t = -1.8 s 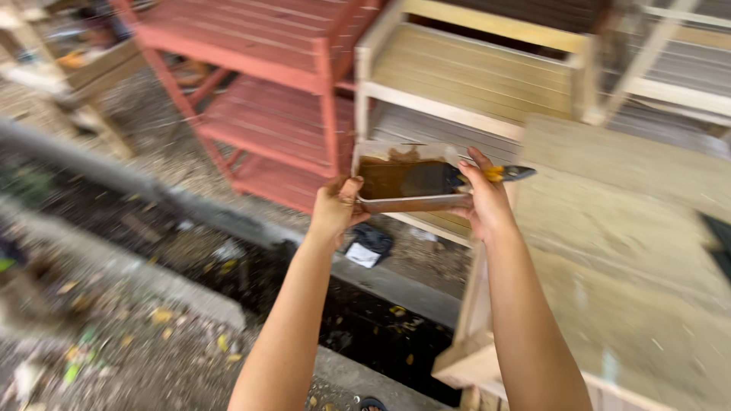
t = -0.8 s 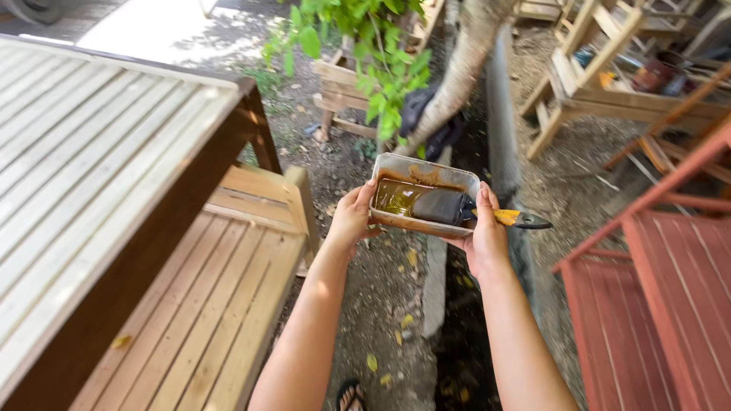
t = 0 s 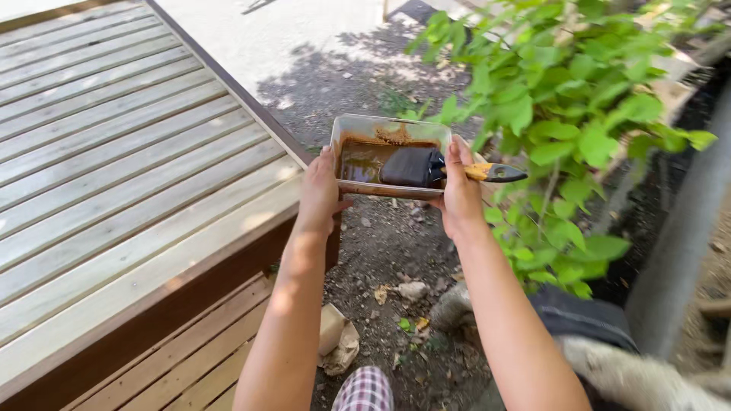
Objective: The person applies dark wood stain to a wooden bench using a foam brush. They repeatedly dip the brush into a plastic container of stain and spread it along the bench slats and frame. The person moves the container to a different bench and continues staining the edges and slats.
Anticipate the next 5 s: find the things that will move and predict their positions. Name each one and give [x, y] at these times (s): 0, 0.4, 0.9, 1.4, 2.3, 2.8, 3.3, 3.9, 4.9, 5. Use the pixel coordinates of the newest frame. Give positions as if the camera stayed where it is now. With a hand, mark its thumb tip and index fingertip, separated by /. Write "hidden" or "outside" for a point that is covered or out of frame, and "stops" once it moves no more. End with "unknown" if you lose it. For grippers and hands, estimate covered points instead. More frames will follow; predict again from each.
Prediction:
clear rectangular plastic stain container: [391, 156] [343, 77] [289, 20] outside outside outside outside outside hidden hidden
black padded brush with yellow and black handle: [448, 170] [390, 80] [324, 11] outside outside outside outside outside hidden hidden
left hand: [323, 149]/[338, 155] [289, 76]/[305, 81] [250, 32]/[256, 40] [188, 17]/[192, 29] outside outside outside outside unknown
right hand: [455, 147]/[450, 137] [392, 55]/[386, 55] outside outside outside outside outside outside unknown

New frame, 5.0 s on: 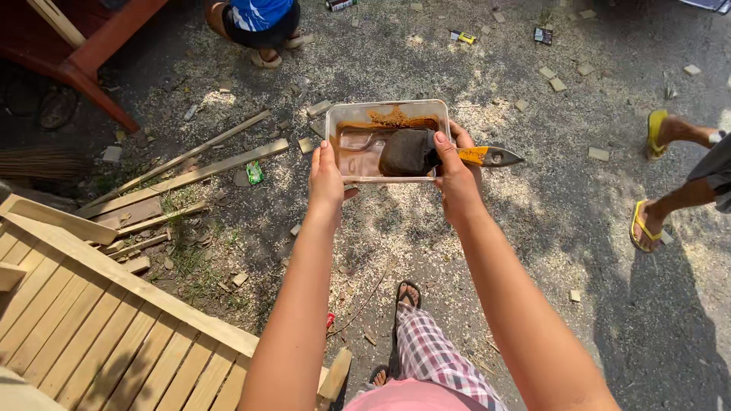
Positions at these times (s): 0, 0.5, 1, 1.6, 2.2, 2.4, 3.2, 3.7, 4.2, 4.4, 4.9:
clear rectangular plastic stain container: [387, 140] outside outside outside outside outside outside outside outside outside outside
black padded brush with yellow and black handle: [448, 154] outside outside outside outside outside outside outside outside outside outside
left hand: [324, 143]/[331, 143] [293, 10]/[303, 18] outside outside outside outside outside outside outside outside outside
right hand: [440, 135]/[441, 122] outside outside outside outside outside outside outside outside outside outside

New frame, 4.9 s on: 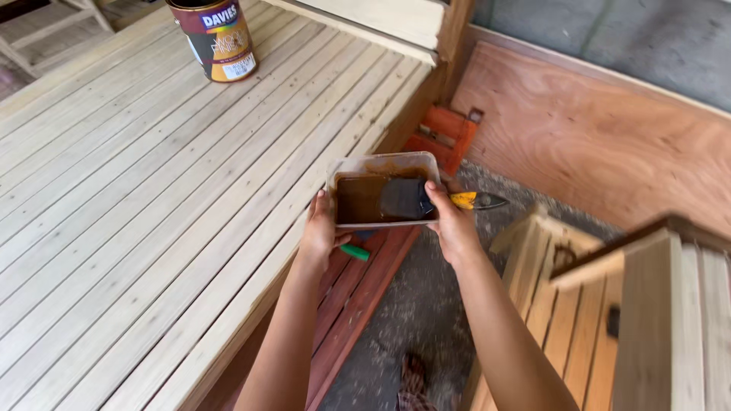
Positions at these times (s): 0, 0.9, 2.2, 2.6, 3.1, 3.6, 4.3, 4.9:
clear rectangular plastic stain container: [384, 191] [314, 77] [272, 55] stops
black padded brush with yellow and black handle: [441, 200] [349, 82] [288, 60] [286, 59] [285, 50] [288, 38] [293, 42] [287, 55]
left hand: [320, 194]/[322, 194] [278, 104]/[286, 113] [249, 98]/[253, 110] [253, 104]/[248, 113] [259, 115]/[250, 118] [253, 105]/[238, 104] [261, 101]/[248, 99] [266, 85]/[255, 82]
right hand: [430, 185]/[430, 173] [346, 74]/[341, 66] [281, 61]/[276, 53] [280, 57]/[276, 49] [281, 55]/[277, 46] [282, 49]/[279, 41] [286, 48]/[285, 40] [278, 54]/[276, 46]

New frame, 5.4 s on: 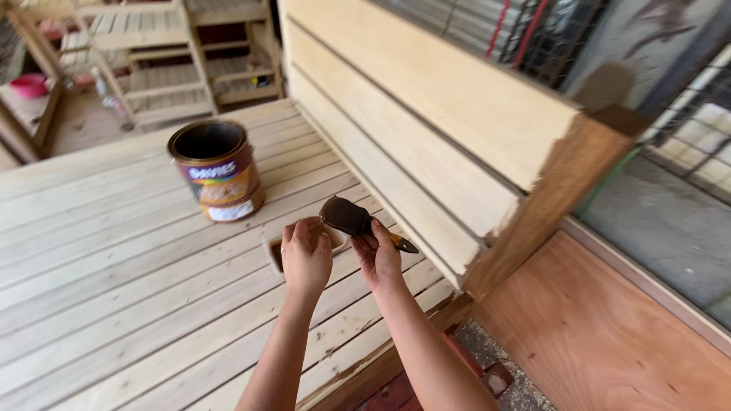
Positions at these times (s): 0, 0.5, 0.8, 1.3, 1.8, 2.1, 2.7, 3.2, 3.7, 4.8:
black padded brush with yellow and black handle: [369, 226] outside [727, 93] [619, 40] [574, 45] [564, 59] [504, 44] [450, 43] [420, 23] [333, 12]
left hand: [322, 234]/[318, 218] [425, 146]/[417, 148] [459, 149]/[445, 159] [440, 123]/[426, 127] [424, 124]/[407, 129] [426, 122]/[410, 128] [407, 111]/[389, 122] [394, 111]/[369, 120] [399, 99]/[366, 104] [424, 99]/[379, 110]
right hand: [377, 215]/[369, 213] [725, 75]/outside [726, 75]/[724, 74] [615, 33]/[615, 31] [581, 38]/[572, 34] [571, 49]/[562, 42] [509, 30]/[497, 25] [453, 30]/[439, 31] [423, 9]/[412, 12] outside/[317, 9]

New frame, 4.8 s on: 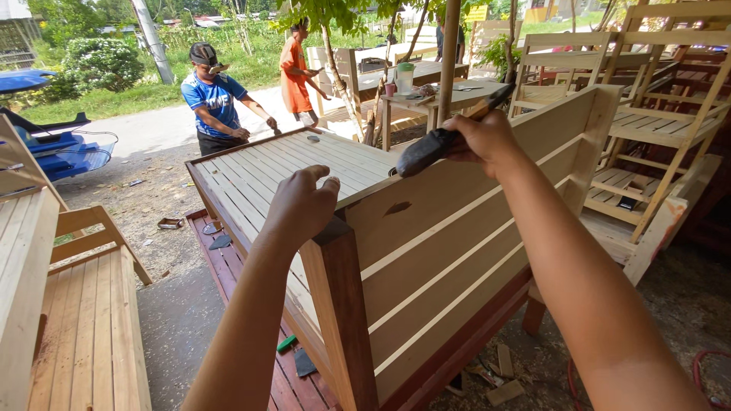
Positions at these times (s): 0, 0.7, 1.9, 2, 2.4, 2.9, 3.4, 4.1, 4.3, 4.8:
black padded brush with yellow and black handle: [453, 134] [440, 108] [330, 131] [365, 123] [424, 109] [311, 144] [376, 115] [461, 87] [405, 118] [457, 137]
left hand: [333, 181]/[325, 174] [347, 170]/[331, 150] [313, 182]/[301, 160] [327, 178]/[315, 158] [341, 200]/[325, 174] [336, 203]/[319, 173] [354, 189]/[339, 164] [369, 183]/[355, 158] [375, 183]/[363, 158] [387, 177]/[379, 148]
right hand: [438, 123]/[438, 128] [429, 106]/[424, 100] [329, 121]/[326, 119] [361, 114]/[359, 111] [418, 101]/[414, 103] [307, 136]/[313, 132] [372, 107]/[365, 103] [453, 86]/[448, 79] [406, 115]/[397, 105] [450, 144]/[457, 130]

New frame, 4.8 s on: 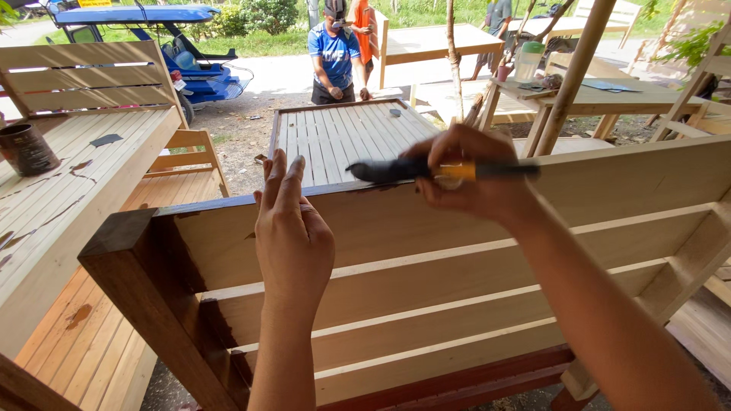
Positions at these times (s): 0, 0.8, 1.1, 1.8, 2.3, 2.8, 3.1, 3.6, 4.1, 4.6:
black padded brush with yellow and black handle: [428, 170] [375, 222] [511, 204] [409, 219] [678, 165] [588, 187] [681, 188] [619, 191] outside outside
left hand: [295, 201]/[298, 158] [269, 223]/[272, 175] [273, 224]/[278, 173] [282, 216]/[289, 168] [455, 221]/[463, 171] [515, 184]/[516, 138] [496, 178]/[499, 137] [520, 168]/[524, 130] [618, 162]/[620, 126] [649, 135]/[637, 110]
right hand: [416, 177]/[429, 160] [376, 235]/[384, 221] [491, 204]/[499, 198] [396, 228]/[403, 221] [668, 175]/[680, 164] [589, 198]/[601, 188] [651, 194]/[660, 184] [605, 203]/[616, 198] outside outside

